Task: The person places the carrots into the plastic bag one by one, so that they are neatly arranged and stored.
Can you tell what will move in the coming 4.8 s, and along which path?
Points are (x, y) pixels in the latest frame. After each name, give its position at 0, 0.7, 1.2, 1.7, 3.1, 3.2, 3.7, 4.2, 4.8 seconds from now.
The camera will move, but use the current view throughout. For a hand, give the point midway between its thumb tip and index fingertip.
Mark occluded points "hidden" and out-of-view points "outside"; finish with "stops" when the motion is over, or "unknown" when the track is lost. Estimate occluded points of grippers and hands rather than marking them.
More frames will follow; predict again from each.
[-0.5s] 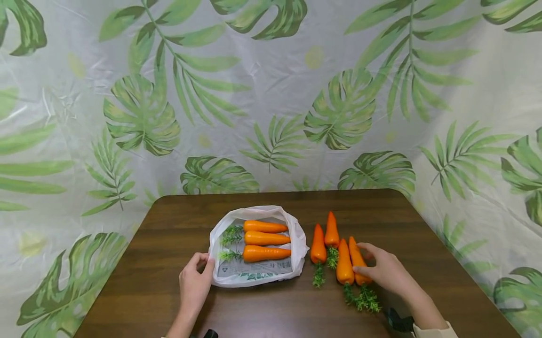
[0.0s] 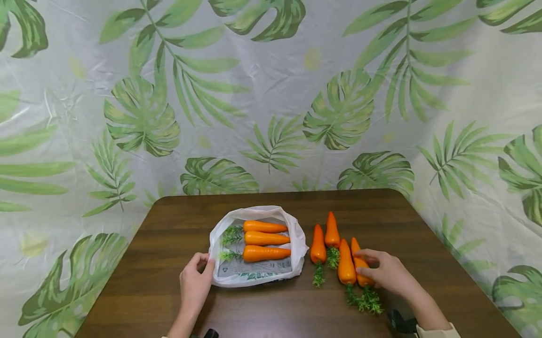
orange carrot with green leaves: (360, 264) (362, 258) (359, 249) (343, 243) (278, 239) (274, 241) (260, 248) (258, 255) (261, 264)
right hand: (357, 260) (367, 254) (361, 245) (344, 237) (273, 238) (268, 239) (262, 246) (263, 254) (267, 265)

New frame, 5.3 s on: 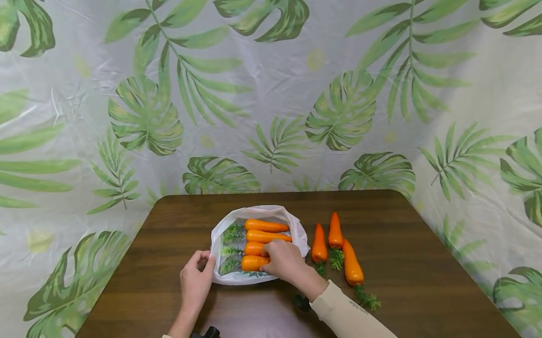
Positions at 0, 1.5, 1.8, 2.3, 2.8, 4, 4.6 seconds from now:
right hand: (266, 263) (292, 241) (307, 238) (333, 244) (345, 250) (352, 255) (354, 252)

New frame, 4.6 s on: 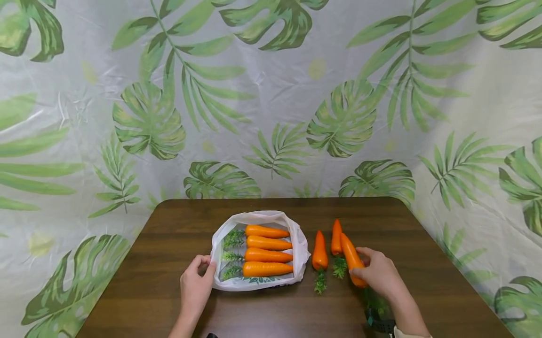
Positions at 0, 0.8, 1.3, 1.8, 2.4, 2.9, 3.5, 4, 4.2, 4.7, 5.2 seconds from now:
orange carrot with green leaves: (353, 261) (319, 229) (296, 216) (272, 209) (251, 220) (244, 227) (250, 230) (251, 230) stops
right hand: (355, 259) (324, 231) (303, 220) (281, 214) (263, 222) (255, 226) (258, 228) (260, 224) (269, 214) (303, 209) (329, 224)

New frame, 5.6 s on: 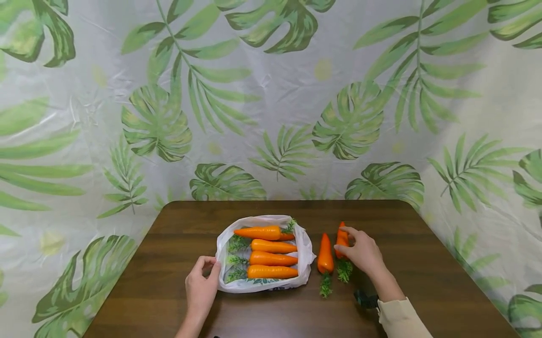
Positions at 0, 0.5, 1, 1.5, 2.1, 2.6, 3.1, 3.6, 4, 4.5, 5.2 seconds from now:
red-orange carrot with green leaves: (342, 240) (343, 241) (341, 239) (341, 240) (339, 240) (338, 233) (335, 229) (318, 227) (303, 225) (282, 226) (258, 225)
right hand: (340, 235) (342, 238) (346, 242) (348, 244) (346, 243) (345, 238) (342, 234) (326, 232) (312, 230) (291, 230) (270, 227)

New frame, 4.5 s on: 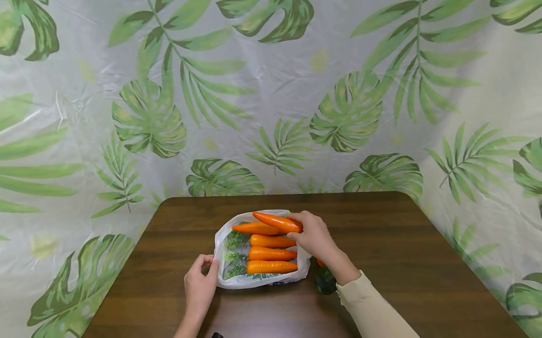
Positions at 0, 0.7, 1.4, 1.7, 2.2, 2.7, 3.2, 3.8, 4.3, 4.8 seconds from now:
red-orange carrot with green leaves: (279, 223) (256, 221) (251, 237) (251, 240) (252, 242) stops
right hand: (289, 226) (268, 223) (260, 235) (261, 240) (259, 232) (275, 225) (290, 221) (308, 223) (320, 234) (322, 242)

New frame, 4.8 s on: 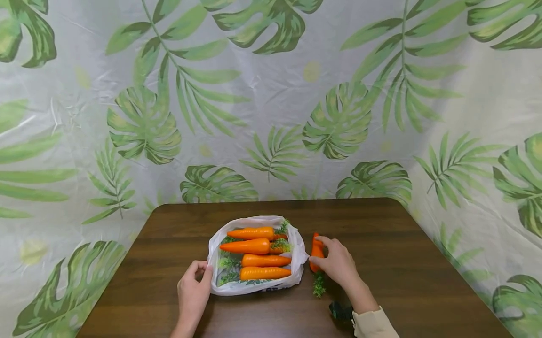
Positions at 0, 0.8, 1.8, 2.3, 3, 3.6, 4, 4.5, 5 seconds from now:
red-orange carrot with green leaves: (317, 253) (319, 255) (321, 246) (316, 241) (309, 230) (289, 227) (269, 235) (254, 239) (246, 251)
right hand: (315, 246) (318, 251) (322, 247) (321, 243) (314, 234) (296, 235) (278, 242) (266, 245) (259, 254)

